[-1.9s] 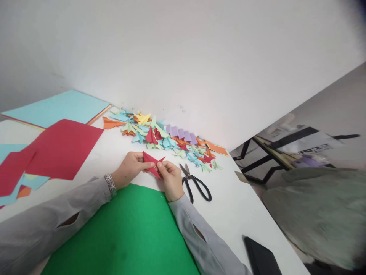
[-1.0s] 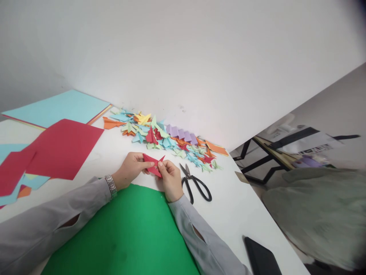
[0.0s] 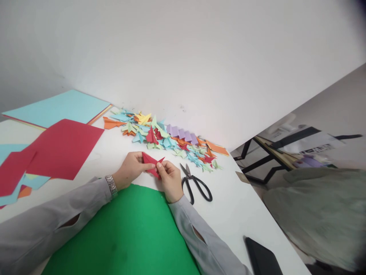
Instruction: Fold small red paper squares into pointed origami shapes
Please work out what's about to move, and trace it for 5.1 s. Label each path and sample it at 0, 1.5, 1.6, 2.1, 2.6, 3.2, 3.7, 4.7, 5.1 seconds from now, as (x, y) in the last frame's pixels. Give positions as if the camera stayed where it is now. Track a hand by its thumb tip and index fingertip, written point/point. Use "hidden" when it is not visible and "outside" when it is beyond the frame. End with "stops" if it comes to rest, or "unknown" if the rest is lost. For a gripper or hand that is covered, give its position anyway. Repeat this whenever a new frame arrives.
left hand: (158, 166)/(154, 163) (160, 171)/(156, 165) (160, 171)/(157, 165) (160, 173)/(157, 166) (160, 170)/(156, 167) (161, 171)/(158, 167) (161, 167)/(158, 165) (160, 165)/(157, 156) (157, 165)/(156, 155)
right hand: (157, 162)/(156, 169) (154, 165)/(161, 179) (153, 166)/(160, 180) (155, 165)/(155, 182) (156, 163)/(157, 183) (166, 159)/(158, 182) (162, 159)/(157, 177) (161, 158)/(155, 172) (169, 158)/(161, 161)

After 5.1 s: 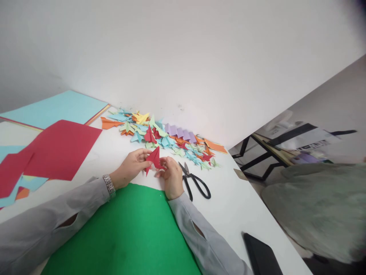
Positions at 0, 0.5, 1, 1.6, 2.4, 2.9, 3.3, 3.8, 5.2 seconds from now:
folded red origami paper: (154, 160) (157, 163) (161, 164) (162, 165) (158, 166) stops
left hand: (155, 164)/(154, 154) (153, 165)/(154, 153) (154, 164)/(160, 164) (157, 166)/(160, 165) (159, 162)/(152, 161) stops
right hand: (167, 157)/(160, 160) (155, 160)/(156, 162) (159, 162)/(160, 164) (159, 163)/(159, 164) (157, 164)/(157, 167) (153, 164)/(153, 167) (152, 164)/(153, 166) (152, 166)/(152, 167) (157, 162)/(155, 170)

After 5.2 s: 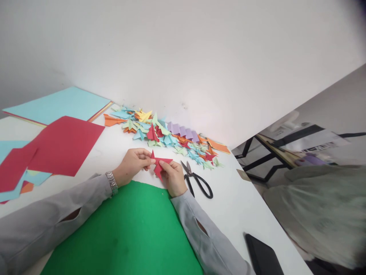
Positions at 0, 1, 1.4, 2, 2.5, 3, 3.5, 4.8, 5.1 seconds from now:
folded red origami paper: (160, 164) (159, 164) (159, 164) (161, 166) (160, 168) (161, 165) (161, 165) (158, 153) (161, 159)
left hand: (160, 163)/(153, 159) (158, 161)/(154, 156) (156, 154)/(153, 157) (160, 162)/(153, 158) (158, 156)/(152, 160) (160, 162)/(154, 158) (161, 162)/(154, 157) (153, 152)/(150, 150) (159, 157)/(154, 155)
right hand: (159, 160)/(157, 168) (154, 164)/(155, 166) (154, 163)/(156, 166) (152, 165)/(154, 168) (151, 167)/(152, 169) (156, 163)/(155, 167) (155, 163)/(154, 169) (163, 157)/(160, 159) (155, 161)/(155, 165)

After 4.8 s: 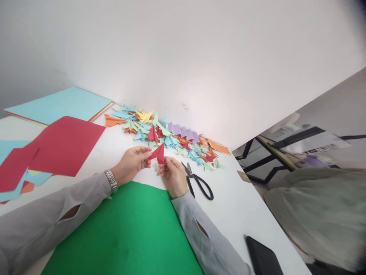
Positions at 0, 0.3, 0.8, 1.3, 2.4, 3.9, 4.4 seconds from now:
folded red origami paper: (159, 154) (162, 160) (163, 160) (163, 160) (165, 159) (160, 156) (157, 156)
left hand: (154, 153)/(151, 151) (160, 158)/(155, 156) (161, 168)/(156, 159) (163, 169)/(158, 161) (158, 155)/(153, 154) (161, 159)/(156, 160) (162, 163)/(155, 162)
right hand: (164, 158)/(161, 160) (156, 162)/(155, 166) (159, 159)/(157, 166) (159, 160)/(159, 173) (162, 158)/(161, 167) (168, 155)/(160, 165) (159, 159)/(160, 167)

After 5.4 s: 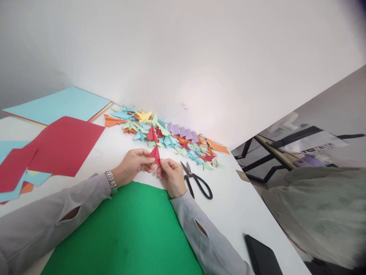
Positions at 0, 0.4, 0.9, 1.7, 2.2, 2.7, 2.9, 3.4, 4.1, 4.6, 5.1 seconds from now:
left hand: (159, 160)/(151, 157) (157, 156)/(152, 147) (159, 162)/(160, 159) (155, 160)/(152, 149) (154, 162)/(155, 153) (154, 163)/(156, 154) (154, 163)/(156, 154) (154, 163)/(156, 154) (154, 163)/(156, 154) (155, 164)/(158, 156) (155, 165)/(159, 157)
right hand: (160, 159)/(159, 167) (158, 159)/(159, 162) (160, 158)/(161, 163) (156, 162)/(153, 167) (157, 161)/(157, 158) (156, 160)/(157, 159) (156, 160)/(157, 159) (157, 160)/(157, 159) (156, 161)/(158, 160) (156, 165)/(156, 160) (156, 166)/(155, 162)

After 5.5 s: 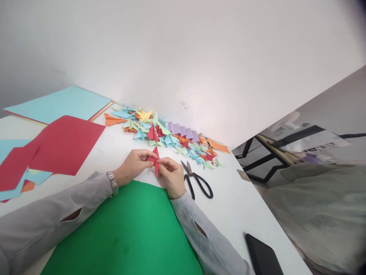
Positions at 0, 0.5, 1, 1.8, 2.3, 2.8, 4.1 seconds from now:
left hand: (156, 165)/(159, 159) (157, 165)/(156, 162) (159, 162)/(151, 153) (160, 160)/(153, 157) (160, 161)/(151, 156) (160, 163)/(153, 157) (160, 168)/(155, 159)

